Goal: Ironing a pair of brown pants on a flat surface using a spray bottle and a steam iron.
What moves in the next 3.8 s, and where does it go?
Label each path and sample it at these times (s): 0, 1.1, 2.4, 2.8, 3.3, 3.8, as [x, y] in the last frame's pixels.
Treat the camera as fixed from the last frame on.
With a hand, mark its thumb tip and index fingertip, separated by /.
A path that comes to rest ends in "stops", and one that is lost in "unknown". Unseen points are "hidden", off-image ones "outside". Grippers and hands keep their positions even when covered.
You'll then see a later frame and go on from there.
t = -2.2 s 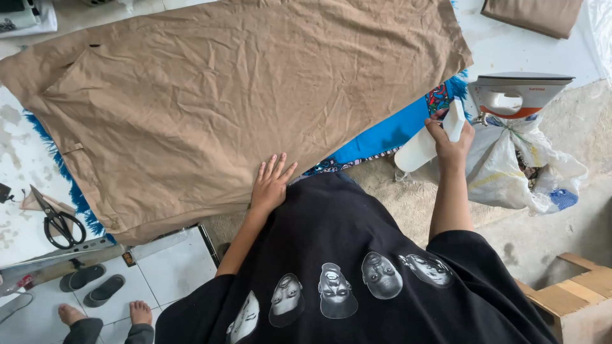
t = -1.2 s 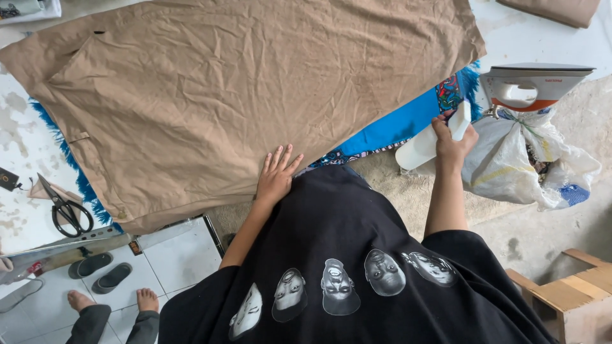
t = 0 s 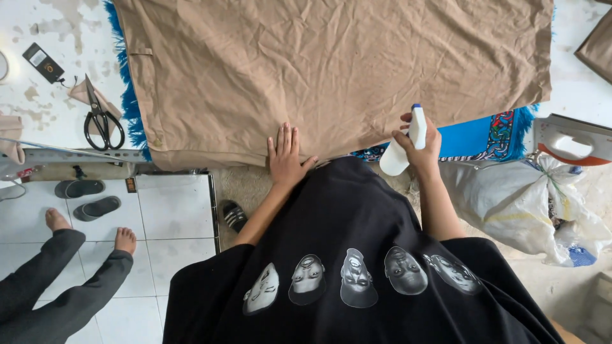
white spray bottle: [404, 143] [360, 163] [390, 198] [391, 194] [406, 177] [395, 165]
left hand: [317, 158]/[295, 128] [298, 159]/[298, 136] stops
right hand: [393, 133]/[404, 120] [347, 154]/[359, 141] [387, 181]/[396, 182] [383, 178]/[398, 175] [407, 158]/[419, 160] [391, 147]/[410, 143]

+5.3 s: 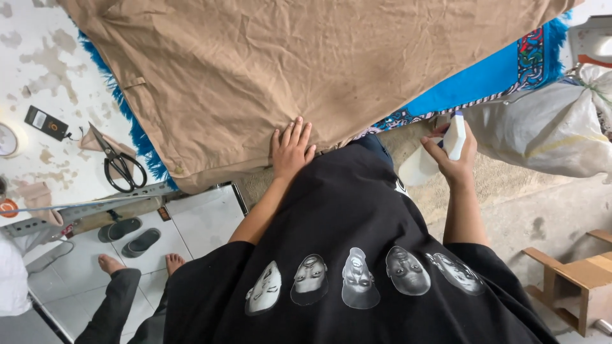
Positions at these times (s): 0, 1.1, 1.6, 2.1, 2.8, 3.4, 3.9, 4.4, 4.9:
white spray bottle: [432, 153] [497, 123] outside outside outside outside stops
white iron with orange handle: [593, 40] [593, 40] [593, 40] [593, 40] [593, 40] [512, 58] [358, 58] [385, 97] [341, 17]
left hand: [314, 147]/[310, 124] [373, 134]/[380, 104] [366, 134]/[367, 104] [368, 137]/[365, 111] [366, 123]/[367, 132] [349, 109]/[328, 92] [348, 113]/[325, 97] [332, 120]/[306, 108] [333, 122]/[308, 110]
right hand: [423, 138]/[440, 131] [470, 121]/[484, 102] outside outside [594, 61]/outside [521, 55]/[523, 63] [351, 62]/[365, 68] [389, 109]/[400, 102] [328, 27]/[338, 18]

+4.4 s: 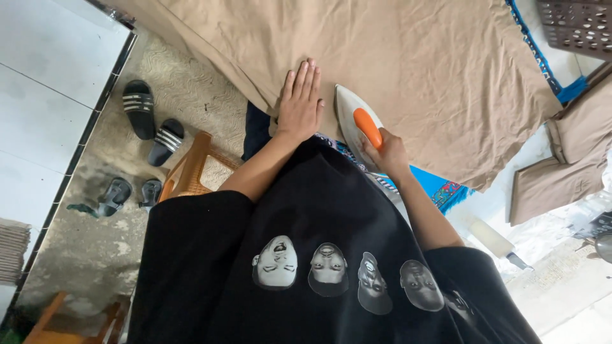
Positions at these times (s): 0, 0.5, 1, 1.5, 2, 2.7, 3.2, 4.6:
white iron with orange handle: [361, 126] [401, 36] [359, 110] [355, 91] [390, 50] [358, 105] [358, 108] [347, 110]
left hand: [324, 100]/[318, 66] [323, 103]/[318, 70] [309, 99]/[304, 70] [308, 100]/[301, 69] [309, 98]/[301, 69] [310, 100]/[303, 70] [311, 94]/[310, 65] [310, 87]/[316, 54]
right hand: [365, 141]/[374, 144] [401, 32]/[415, 36] [377, 127]/[381, 113] [370, 112]/[369, 96] [398, 57]/[406, 59] [372, 122]/[374, 112] [357, 114]/[361, 125] [345, 131]/[351, 124]

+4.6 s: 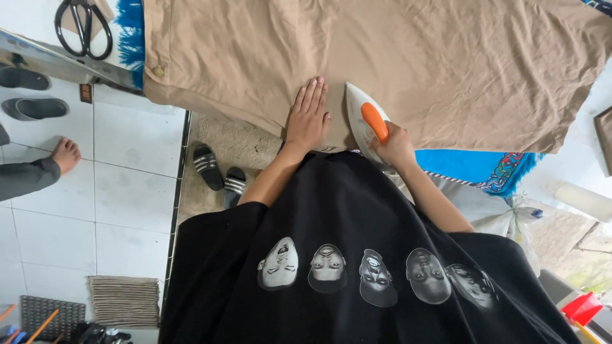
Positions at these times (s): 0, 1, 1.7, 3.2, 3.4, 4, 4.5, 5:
white iron with orange handle: [369, 121] [377, 77] [392, 126] [460, 127] [414, 120] [557, 129] [447, 135] [536, 138]
left hand: [329, 114]/[325, 85] [330, 115]/[325, 85] [353, 124]/[351, 94] [353, 126]/[352, 100] [383, 143]/[382, 115] [386, 148]/[376, 117] [376, 144]/[364, 117] [371, 143]/[363, 117]
right hand: [374, 140]/[378, 131] [382, 98]/[384, 86] [398, 145]/[400, 134] [459, 141]/[460, 138] [414, 138]/[417, 127] [562, 136]/[567, 131] [447, 154]/[447, 142] [540, 141]/[544, 138]

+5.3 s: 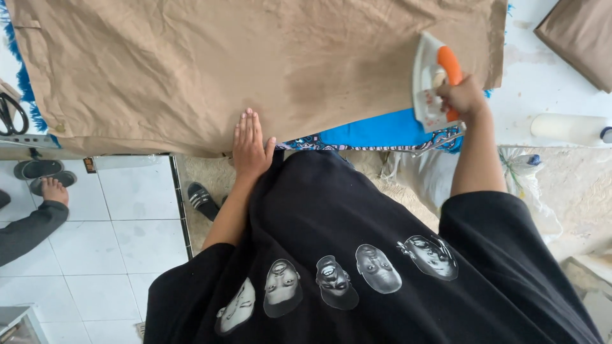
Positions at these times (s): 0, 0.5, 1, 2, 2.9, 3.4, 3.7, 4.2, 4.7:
white iron with orange handle: [437, 81] [299, 116] [407, 71] [348, 81] [306, 106] [328, 53] [320, 118] [318, 58] [333, 68]
left hand: [274, 137]/[254, 113] [256, 131]/[235, 107] [255, 133]/[233, 106] [256, 135]/[231, 106] [250, 135]/[231, 108] stops
right hand: [440, 90]/[443, 88] [310, 131]/[311, 122] [411, 81]/[412, 81] [353, 93]/[353, 90] [320, 118]/[324, 116] [331, 59]/[338, 48] [330, 127]/[337, 116] [321, 57]/[328, 55] [343, 75]/[348, 55]

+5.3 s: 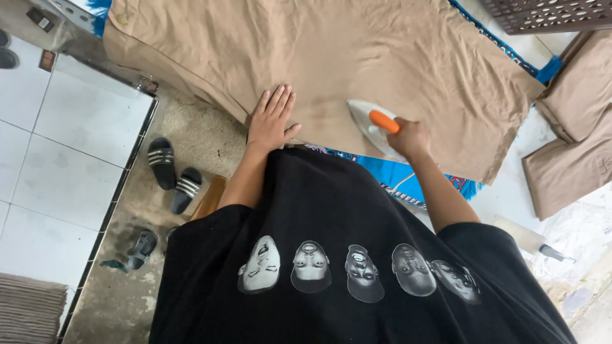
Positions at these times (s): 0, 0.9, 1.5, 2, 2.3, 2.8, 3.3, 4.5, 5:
white iron with orange handle: [377, 125] [382, 84] [342, 130] [328, 106] [327, 104] [330, 132] [361, 31] [341, 66] [357, 10]
left hand: [302, 125]/[296, 93] [296, 123]/[291, 95] [291, 117]/[285, 88] [289, 117]/[280, 86] [294, 123]/[278, 86] [291, 138]/[278, 87] [288, 136]/[277, 87] [280, 65]/[275, 22] [281, 65]/[276, 22]
right hand: [391, 135]/[393, 123] [395, 91]/[397, 79] [355, 141]/[357, 132] [340, 117]/[344, 108] [342, 113]/[347, 104] [341, 146]/[344, 138] [371, 35]/[376, 23] [348, 78]/[355, 76] [365, 15]/[379, 7]

